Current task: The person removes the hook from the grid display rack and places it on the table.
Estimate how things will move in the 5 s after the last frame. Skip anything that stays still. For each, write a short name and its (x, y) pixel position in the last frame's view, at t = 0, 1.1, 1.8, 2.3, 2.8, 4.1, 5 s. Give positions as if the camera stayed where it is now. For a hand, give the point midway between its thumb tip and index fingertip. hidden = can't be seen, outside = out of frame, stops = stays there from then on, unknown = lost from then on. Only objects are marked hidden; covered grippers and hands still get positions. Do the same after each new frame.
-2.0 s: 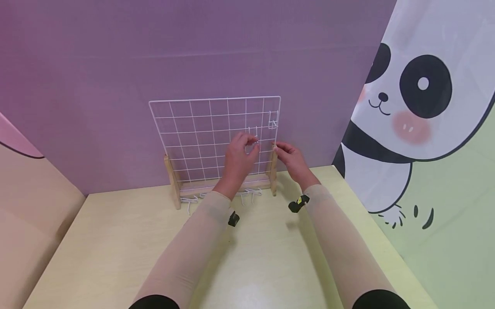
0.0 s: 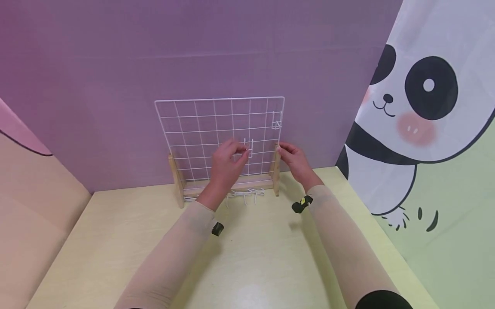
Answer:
white wire hook: (248, 149) (214, 182) (200, 196) (192, 201) (193, 203) (197, 207) (199, 209)
left hand: (241, 151) (211, 183) (200, 193) (193, 200) (191, 204) (192, 211) (195, 211)

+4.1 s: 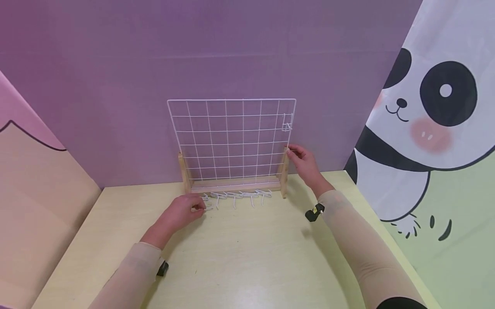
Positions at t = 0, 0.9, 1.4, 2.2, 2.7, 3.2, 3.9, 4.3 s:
left hand: (199, 210) (202, 210) (202, 211) (205, 207) (220, 191) (247, 168) (279, 132) (285, 130)

